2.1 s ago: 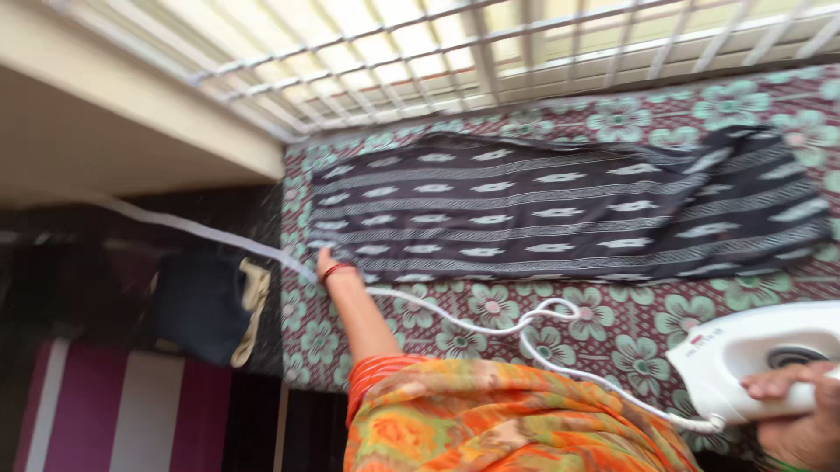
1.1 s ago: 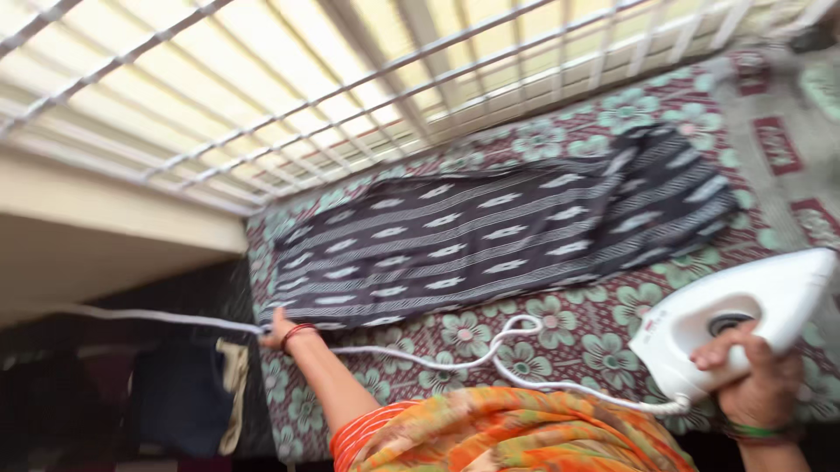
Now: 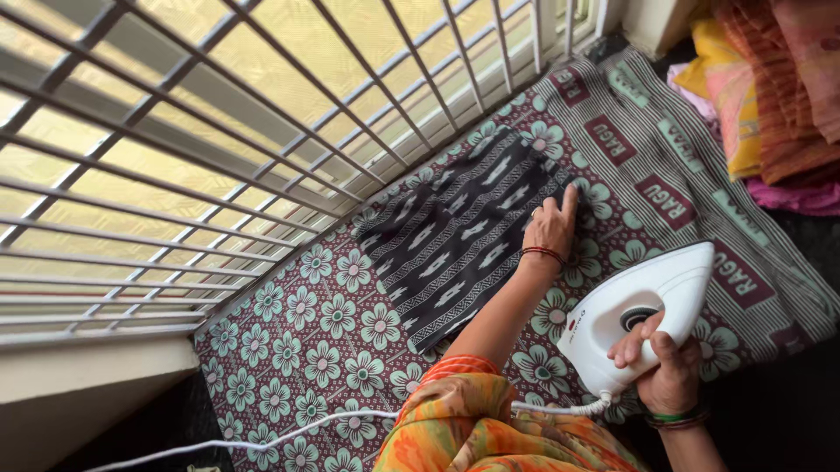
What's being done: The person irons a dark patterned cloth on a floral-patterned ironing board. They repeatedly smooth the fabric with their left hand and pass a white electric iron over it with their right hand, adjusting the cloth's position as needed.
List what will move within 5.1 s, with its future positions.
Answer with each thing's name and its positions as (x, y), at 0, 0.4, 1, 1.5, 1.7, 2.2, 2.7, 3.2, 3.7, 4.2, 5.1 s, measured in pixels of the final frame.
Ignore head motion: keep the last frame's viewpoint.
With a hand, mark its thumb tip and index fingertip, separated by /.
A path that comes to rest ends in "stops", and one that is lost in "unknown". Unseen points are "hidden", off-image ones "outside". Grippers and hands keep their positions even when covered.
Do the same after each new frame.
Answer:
dark patterned cloth: (462, 239) (456, 214) (401, 259) (420, 261) (408, 265) (401, 274) (386, 277) (385, 292) (353, 320) (288, 389) (401, 200)
white electric iron: (634, 317) (639, 317) (656, 310) (670, 291) (662, 295) (619, 251) (618, 265) (620, 254) stops
left hand: (561, 228)/(566, 182) (521, 154)/(511, 119) (317, 307)/(304, 293) (427, 289)/(413, 268) (481, 268)/(452, 232) (471, 314)/(466, 304) (462, 325)/(455, 315) (436, 360)/(431, 352) (349, 408)/(346, 399) (161, 365)/(164, 354) (286, 197)/(284, 184)
right hand: (663, 335)/(648, 333) (665, 334)/(652, 339) (673, 335)/(662, 342) (672, 323)/(667, 336) (656, 327)/(650, 338) (574, 318)/(572, 311) (580, 338)/(586, 310) (561, 405)/(564, 386) (437, 336)/(414, 321) (396, 379)/(376, 351) (359, 258)/(363, 249)

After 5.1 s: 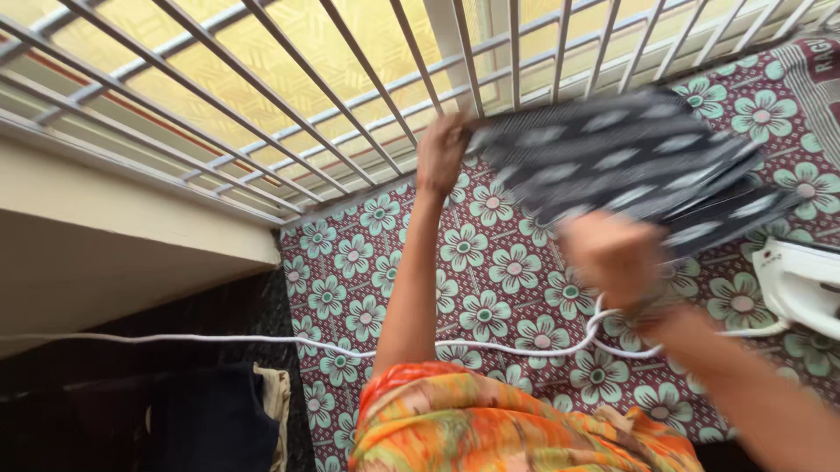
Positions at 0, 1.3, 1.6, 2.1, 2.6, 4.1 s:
dark patterned cloth: (630, 170) (549, 210) (543, 203) (537, 219) (543, 229) (531, 222)
white power cord: (486, 346) (486, 346) (486, 346) (486, 346) (486, 346) (534, 353)
left hand: (467, 133)/(468, 117) (473, 290)/(462, 273) (478, 285)/(478, 278) (446, 269)/(406, 250) (426, 268)/(411, 223) (499, 378)/(491, 355)
right hand: (558, 224)/(565, 215) (643, 221)/(637, 213) (659, 221)/(657, 222) (631, 223)/(683, 204) (656, 162)/(640, 159) (616, 357)/(613, 337)

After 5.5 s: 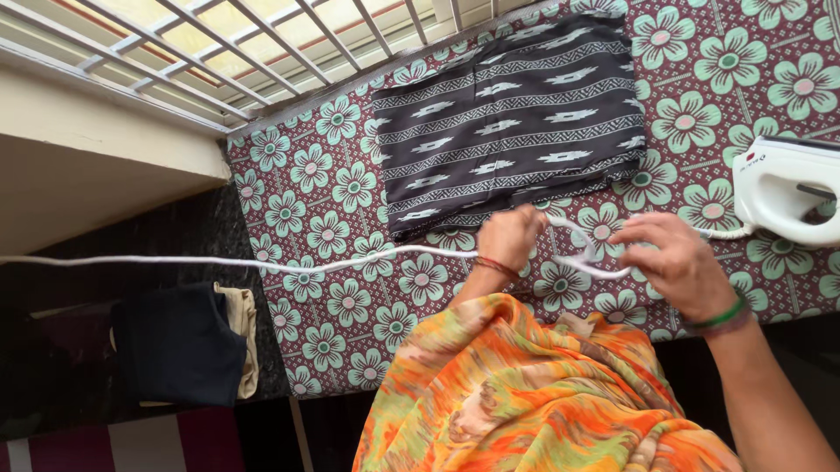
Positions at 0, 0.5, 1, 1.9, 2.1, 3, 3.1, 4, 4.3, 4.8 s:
white electric iron: (790, 190) (790, 190) (790, 190) (549, 138) (502, 140) (461, 97) (456, 94) (429, 90) (433, 124) (404, 89)
white power cord: (551, 223) (492, 309) (472, 325) (441, 276) stops
left hand: (542, 216)/(534, 226) (448, 300)/(440, 323) (437, 296)/(431, 282) (610, 325)/(617, 260) (594, 293)/(579, 240) (396, 175)/(387, 176) (392, 170)/(377, 158) (387, 114)/(375, 81) (379, 127)/(347, 103) (416, 213)/(369, 182)
right hand: (626, 261)/(619, 256) (603, 286)/(589, 266) (768, 252)/(779, 251) (558, 128)/(585, 108) (492, 143)/(514, 118) (467, 110)/(494, 79) (465, 121)/(488, 84) (440, 115)/(462, 87) (448, 160)/(468, 132) (417, 108)/(440, 81)

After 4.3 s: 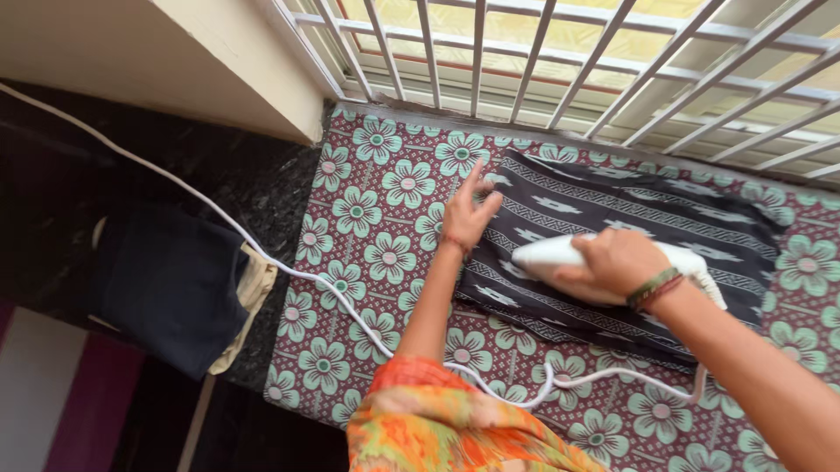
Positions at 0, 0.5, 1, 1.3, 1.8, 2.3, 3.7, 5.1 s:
white electric iron: (606, 269) (602, 216) (567, 223) (577, 199) (579, 299) (581, 312) (692, 375) (746, 259)
left hand: (498, 200)/(478, 161) (487, 295)/(455, 241) (481, 293)/(450, 239) (488, 290)/(453, 245) (466, 242)/(467, 234) (479, 310)/(486, 293) (485, 244)/(505, 215) (583, 268)/(572, 225)
right hand: (558, 274)/(584, 255) (548, 207)/(578, 191) (517, 218)/(552, 203) (529, 183)/(561, 174) (524, 294)/(557, 279) (528, 296)/(564, 283) (660, 329)/(687, 334) (703, 220)/(746, 221)

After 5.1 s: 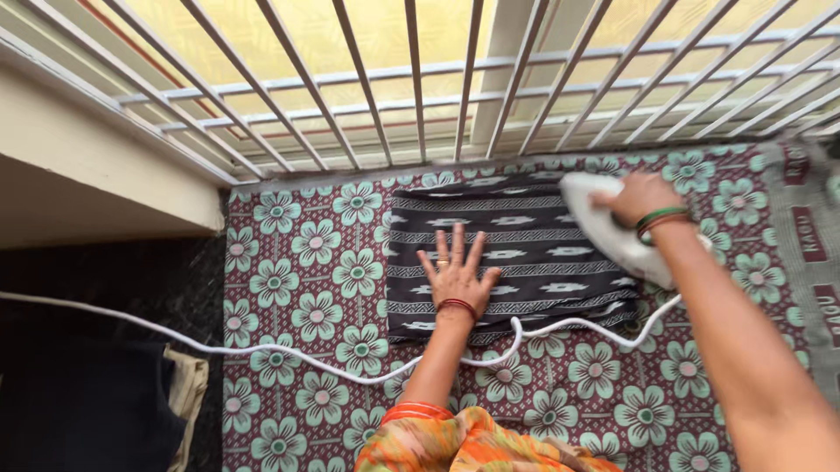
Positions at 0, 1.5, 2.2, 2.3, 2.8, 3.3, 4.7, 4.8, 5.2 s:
white electric iron: (626, 229) (575, 180) (563, 256) (558, 228) (548, 231) (519, 181) (625, 268) (627, 244) (625, 212)
left hand: (499, 268)/(481, 231) (417, 181)/(396, 152) (438, 210)/(430, 178) (432, 207)/(427, 176) (415, 205)/(422, 177) (408, 205)/(410, 175) (537, 264)/(526, 225) stops
right hand: (588, 203)/(623, 196) (526, 172)/(557, 159) (522, 266)/(540, 243) (514, 239)/(537, 218) (506, 261)/(514, 231) (465, 182)/(492, 162) (609, 222)/(635, 232) (604, 204)/(631, 212) (603, 172)/(640, 177)

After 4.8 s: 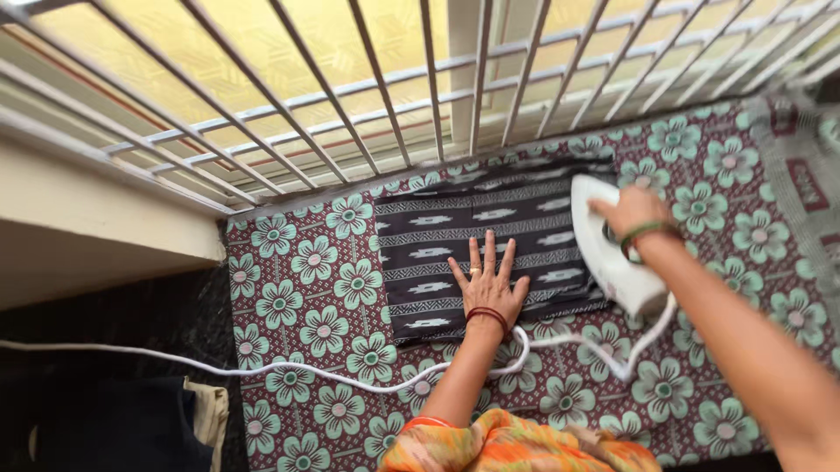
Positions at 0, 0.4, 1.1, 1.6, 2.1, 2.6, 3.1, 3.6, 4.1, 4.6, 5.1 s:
white electric iron: (619, 243) (613, 211) (691, 368) (598, 279) (577, 276) (527, 296) (561, 197) (544, 276) (520, 228) (486, 209) (480, 260)
left hand: (527, 278)/(511, 239) (525, 274)/(509, 238) (459, 272)/(437, 240) (434, 296)/(413, 262) (414, 288)/(402, 255) (408, 298)/(398, 265) (407, 297)/(399, 265) (405, 294)/(397, 260) (404, 293)/(386, 262) (402, 293)/(385, 259) (394, 299)/(356, 270)
right hand: (589, 207)/(619, 209) (582, 175)/(621, 173) (663, 341)/(695, 346) (556, 292)/(580, 266) (538, 293)/(564, 271) (487, 318)/(507, 290) (520, 175)/(555, 161) (504, 281)/(529, 256) (484, 245)/(495, 210) (441, 212)/(471, 189) (452, 284)/(465, 255)

